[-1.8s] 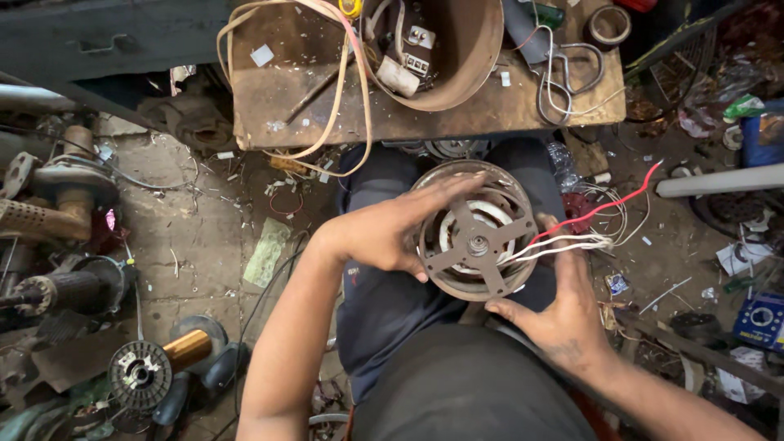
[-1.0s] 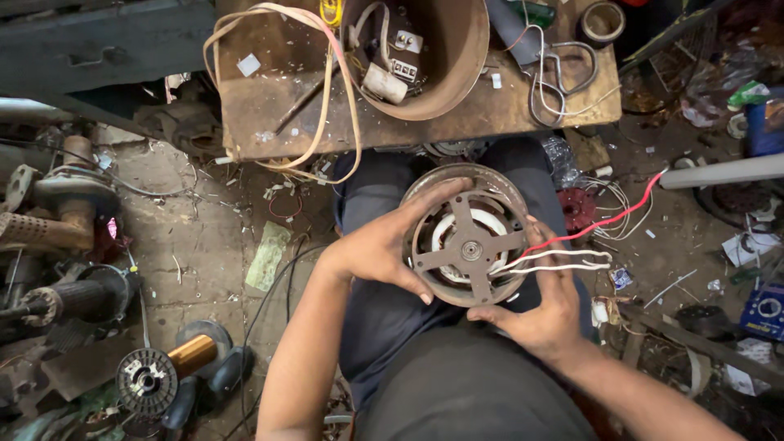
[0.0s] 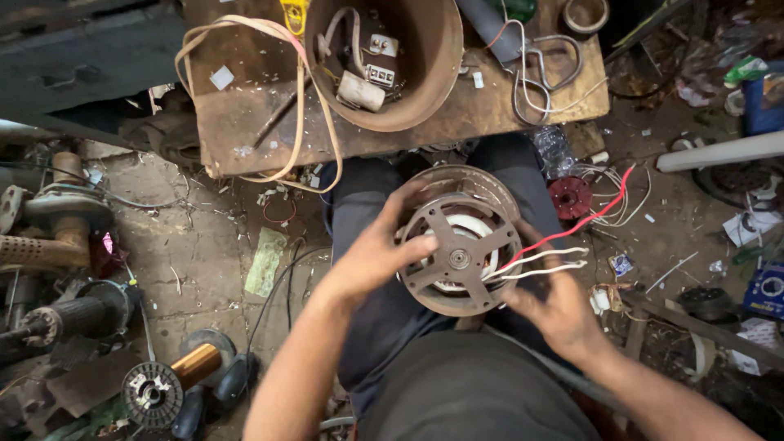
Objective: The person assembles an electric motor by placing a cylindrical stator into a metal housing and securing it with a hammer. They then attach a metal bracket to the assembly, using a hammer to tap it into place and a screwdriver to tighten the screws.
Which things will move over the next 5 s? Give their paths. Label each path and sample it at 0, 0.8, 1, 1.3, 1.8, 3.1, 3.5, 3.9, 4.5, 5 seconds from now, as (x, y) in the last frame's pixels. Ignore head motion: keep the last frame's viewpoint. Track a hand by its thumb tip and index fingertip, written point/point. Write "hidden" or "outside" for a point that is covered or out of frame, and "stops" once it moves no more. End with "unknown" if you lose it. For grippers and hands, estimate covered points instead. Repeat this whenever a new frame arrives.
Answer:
blue electric motor assembly with round metal plate and wires: (459, 245) (460, 249) (458, 249) (459, 249) (455, 254) (448, 257) (456, 258) stops
hammer with metal pipe handle: (514, 343) (514, 343) (514, 343) (514, 343) (514, 343) (514, 343) (506, 343) (500, 343) (494, 343) (605, 372)
left hand: (434, 242)/(423, 183) (450, 250)/(442, 202) (450, 254)/(443, 204) (447, 252)/(443, 207) (461, 291)/(433, 218) (451, 264)/(429, 207) (445, 264)/(434, 210) (449, 265)/(436, 211) (453, 254)/(440, 206) (455, 257)/(441, 207)
right hand: (496, 301)/(517, 224) (471, 295)/(488, 229) (472, 296)/(484, 231) (469, 297)/(489, 226) (473, 327)/(501, 236) (462, 309)/(480, 230) (467, 315)/(498, 234) (466, 317)/(504, 234) (497, 346)/(489, 313) (580, 380)/(575, 321)

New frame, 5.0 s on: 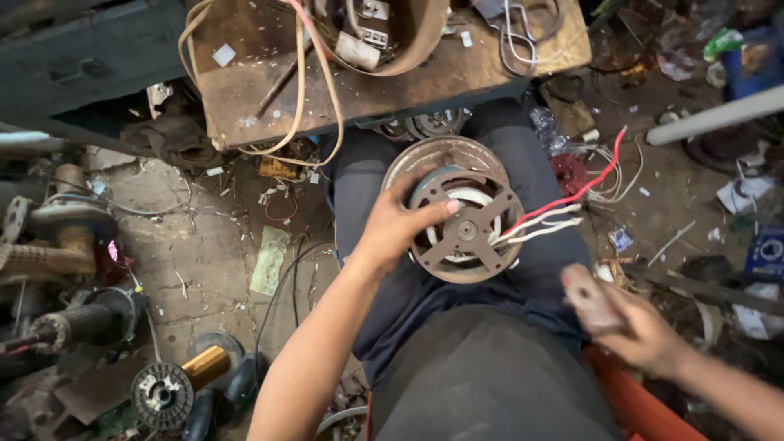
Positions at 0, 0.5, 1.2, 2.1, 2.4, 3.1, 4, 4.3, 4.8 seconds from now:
blue electric motor assembly with round metal plate and wires: (458, 214) (457, 217) (457, 216) (466, 202) (462, 176) (513, 181) (491, 175) (480, 185) (458, 204)
hammer with metal pipe handle: (606, 312) (569, 342) (506, 297) (543, 294) (524, 309) (520, 309) (510, 301) (532, 294) (538, 302)
left hand: (454, 210)/(438, 170) (458, 218)/(441, 177) (458, 221)/(441, 178) (450, 171)/(448, 154) (447, 138)/(454, 137) (558, 146)/(488, 109) (496, 127)/(472, 127) (469, 146)/(468, 138) (449, 209)/(448, 163)
right hand: (586, 333)/(577, 278) (547, 320)/(534, 294) (501, 317)/(507, 285) (531, 306)/(531, 285) (521, 325)/(517, 296) (516, 330)/(513, 306) (506, 314)/(497, 285) (501, 304)/(495, 276) (488, 308)/(485, 283)

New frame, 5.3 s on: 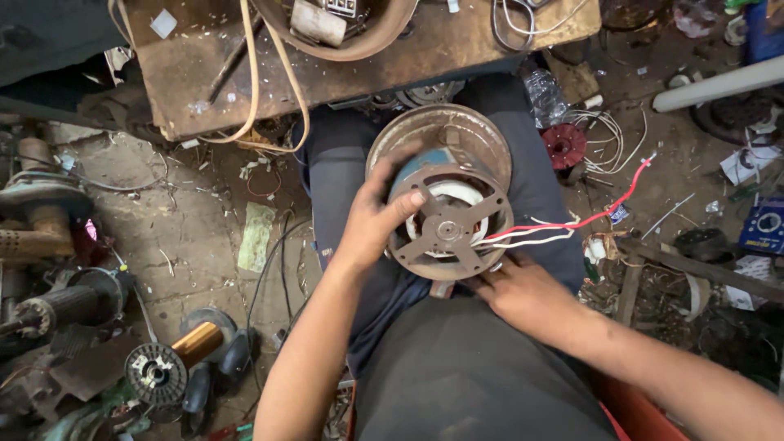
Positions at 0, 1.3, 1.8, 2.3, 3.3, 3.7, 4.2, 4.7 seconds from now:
blue electric motor assembly with round metal plate and wires: (446, 198) (449, 228) (452, 229) (451, 231) (498, 300) (538, 316) (543, 311) (553, 311)
hammer with metal pipe handle: (496, 292) hidden hidden (521, 296) stops
left hand: (424, 199)/(420, 146) (466, 297)/(436, 217) (472, 299)/(438, 200) (477, 294)/(447, 216) (501, 388)/(519, 345) (496, 410)/(530, 398) (503, 403)/(545, 387) (529, 421)/(567, 392)
right hand: (490, 300)/(469, 273) (490, 299)/(498, 216) (491, 294)/(495, 218) (500, 281)/(488, 227) (541, 184)/(499, 174) (640, 209)/(601, 161) (634, 200)/(583, 148) (644, 233)/(604, 158)

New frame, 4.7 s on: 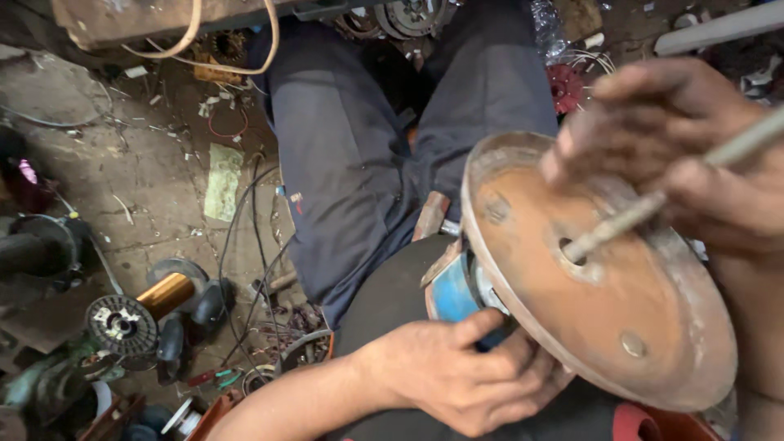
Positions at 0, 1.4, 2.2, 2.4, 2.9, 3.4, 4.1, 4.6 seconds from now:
blue electric motor assembly with round metal plate and wires: (545, 276) (571, 299) (434, 150) (435, 144) (429, 136) (426, 159) (433, 149) (429, 141)
hammer with metal pipe handle: (451, 228) (451, 228) (451, 228) (451, 228) (451, 228) (488, 262) (553, 313) (465, 232)
left hand: (512, 391)/(555, 362) (545, 439)/(561, 337) (411, 120)/(405, 85) (404, 95)/(407, 80) (395, 93)/(399, 79) (401, 161)/(392, 108) (405, 145)/(403, 97) (411, 135)/(410, 92)
right hand: (662, 184)/(620, 91) (680, 251)/(726, 165) (463, 81)/(471, 76) (465, 82)/(472, 64) (507, 214)/(529, 198) (525, 272)/(502, 236) (564, 293)/(586, 245) (537, 236)/(542, 194)

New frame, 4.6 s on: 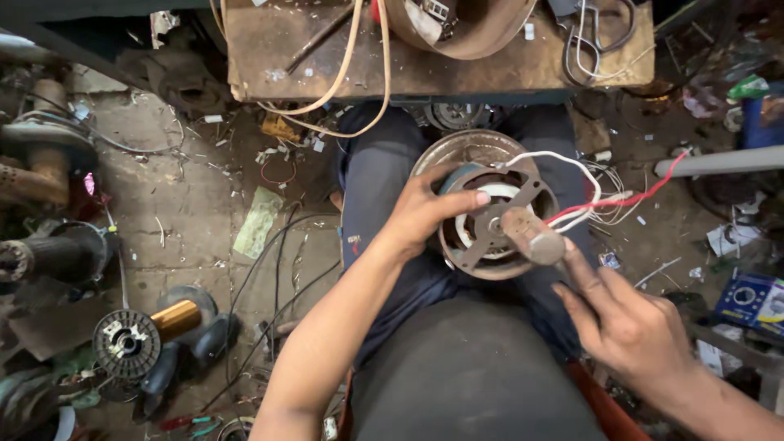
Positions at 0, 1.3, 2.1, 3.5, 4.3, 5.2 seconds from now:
blue electric motor assembly with round metal plate and wires: (485, 208) (487, 207) (484, 197) (398, 220) (441, 232) (468, 207)
hammer with metal pipe handle: (566, 267) (559, 266) (506, 320) (563, 286) stops
left hand: (477, 201)/(471, 168) (479, 193)/(477, 166) (451, 167)/(463, 151) (323, 222)/(372, 181) (352, 233)/(399, 188) (448, 185)/(443, 160)
right hand: (570, 298)/(579, 263) (562, 287)/(566, 255) (516, 330)/(488, 309) (479, 200)/(469, 166) (545, 191)/(520, 180) (519, 211)/(521, 172)

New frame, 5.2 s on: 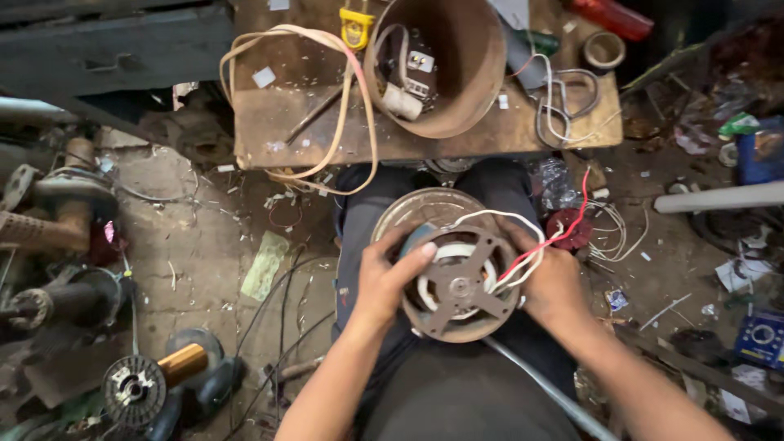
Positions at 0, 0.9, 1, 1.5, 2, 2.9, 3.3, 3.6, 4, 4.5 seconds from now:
blue electric motor assembly with round metal plate and wires: (451, 267) (451, 260) (451, 259) (453, 266) (453, 277) (459, 272) (456, 272) (464, 279) (476, 281) (473, 279)
small metal screw: hidden hidden hidden hidden hidden hidden (494, 93) (542, 268) (555, 272) (551, 268)
left hand: (426, 253)/(424, 225) (435, 245)/(447, 212) (434, 245)/(446, 211) (435, 258)/(449, 220) (428, 278)/(445, 236) (430, 272)/(448, 233) (432, 272)/(448, 231) (465, 281)/(473, 237) (499, 294)/(503, 241) (504, 293)/(504, 241)
right hand: (503, 268)/(503, 230) (455, 99)/(460, 99) (453, 105)/(461, 106) (448, 99)/(446, 89) (445, 96)/(443, 89) (453, 94)/(446, 91) (508, 111)/(515, 83) (566, 278)/(564, 263) (564, 285)/(572, 271) (558, 277)/(564, 263)

